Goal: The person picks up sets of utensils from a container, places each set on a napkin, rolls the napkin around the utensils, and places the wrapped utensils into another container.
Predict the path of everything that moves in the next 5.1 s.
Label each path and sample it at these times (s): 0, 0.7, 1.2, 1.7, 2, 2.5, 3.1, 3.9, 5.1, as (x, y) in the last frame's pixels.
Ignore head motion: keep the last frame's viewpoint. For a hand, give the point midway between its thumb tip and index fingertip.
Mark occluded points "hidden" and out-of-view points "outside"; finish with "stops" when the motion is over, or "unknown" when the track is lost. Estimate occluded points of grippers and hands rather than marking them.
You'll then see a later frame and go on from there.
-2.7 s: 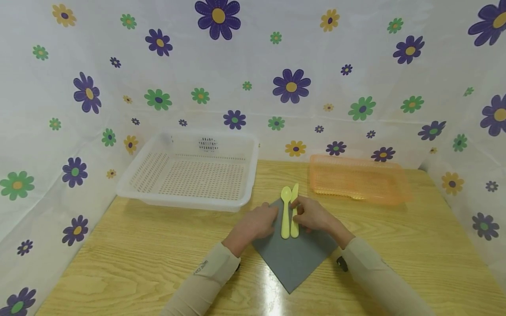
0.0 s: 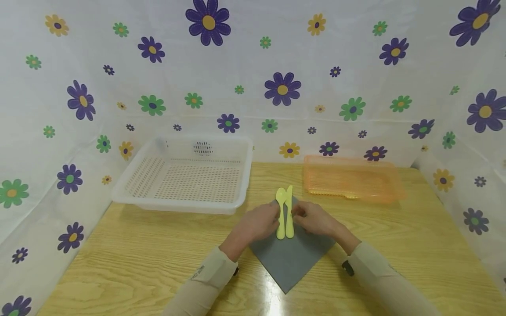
yellow plastic fork: (334, 193) (334, 193) hidden hidden hidden hidden (326, 187) (325, 184) (340, 171)
left hand: (267, 216) (283, 200) (289, 188) (293, 185) (293, 182) (299, 181) stops
right hand: (284, 212) (291, 198) (310, 181) (326, 179) (323, 180) (316, 183) (313, 184) (312, 184) (315, 174)

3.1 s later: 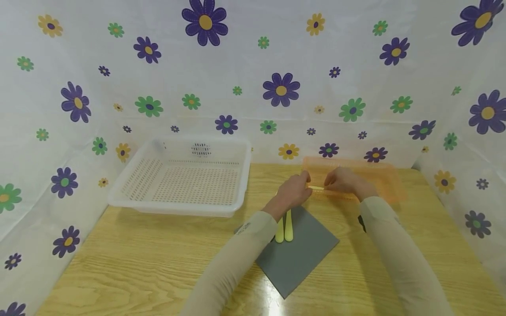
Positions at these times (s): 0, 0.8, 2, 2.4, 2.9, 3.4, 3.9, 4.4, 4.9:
yellow plastic fork: (326, 189) (325, 186) (340, 172) (336, 165) (331, 168) (329, 166) (318, 168) (311, 169) (304, 175)
left hand: (299, 184) (298, 184) (298, 183) (298, 184) (298, 184) (298, 184) (294, 183) (292, 188) (284, 198)
right hand: (313, 186) (312, 185) (315, 176) (317, 172) (309, 167) (315, 171) (306, 173) (301, 172) (294, 181)

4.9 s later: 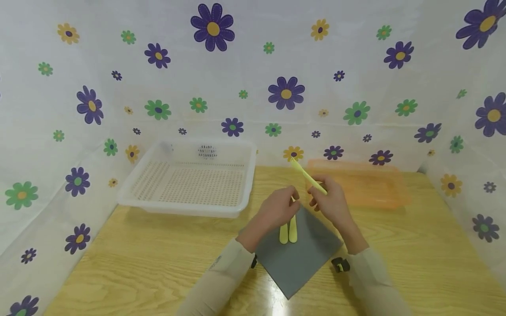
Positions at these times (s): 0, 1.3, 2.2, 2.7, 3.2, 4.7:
yellow plastic fork: (308, 176) (301, 192) (301, 210) (303, 213) stops
left hand: (288, 199) (273, 213) (266, 218) (268, 222) stops
right hand: (298, 182) (291, 198) (289, 212) (294, 213) (291, 215) (291, 217)

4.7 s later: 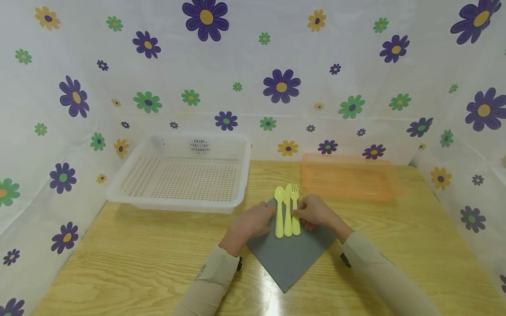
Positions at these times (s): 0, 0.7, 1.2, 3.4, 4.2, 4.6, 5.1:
yellow plastic fork: (296, 210) (295, 212) (299, 200) stops
gray cloth napkin: (287, 244) (287, 244) (287, 244) (287, 231) (287, 223) stops
left hand: (263, 218) (262, 222) (252, 232) unknown
right hand: (286, 212) (289, 216) (289, 230) (295, 236) (299, 224) stops

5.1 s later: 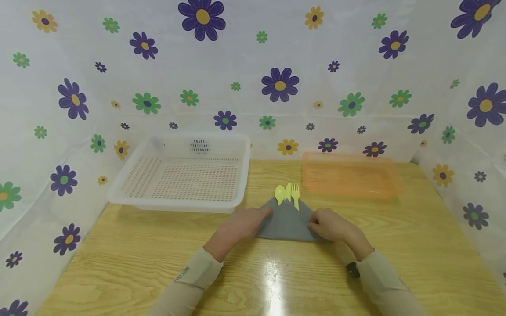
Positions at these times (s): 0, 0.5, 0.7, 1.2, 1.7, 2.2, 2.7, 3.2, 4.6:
left hand: (256, 215) (255, 218) (255, 217) (255, 220) (265, 224) (267, 226) (263, 225) (254, 227) (257, 226)
right hand: (300, 224) (299, 225) (297, 222) (296, 229) (291, 230) (290, 230) (293, 232) (303, 235) (306, 233)

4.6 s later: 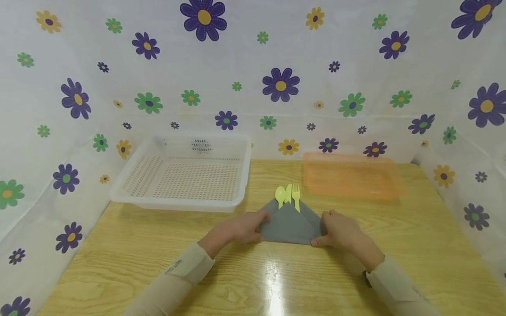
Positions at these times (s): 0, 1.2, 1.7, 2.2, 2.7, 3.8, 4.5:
left hand: (258, 225) (283, 222) stops
right hand: (306, 232) (306, 227) (311, 227) (312, 232) (309, 230) (299, 229) (293, 227)

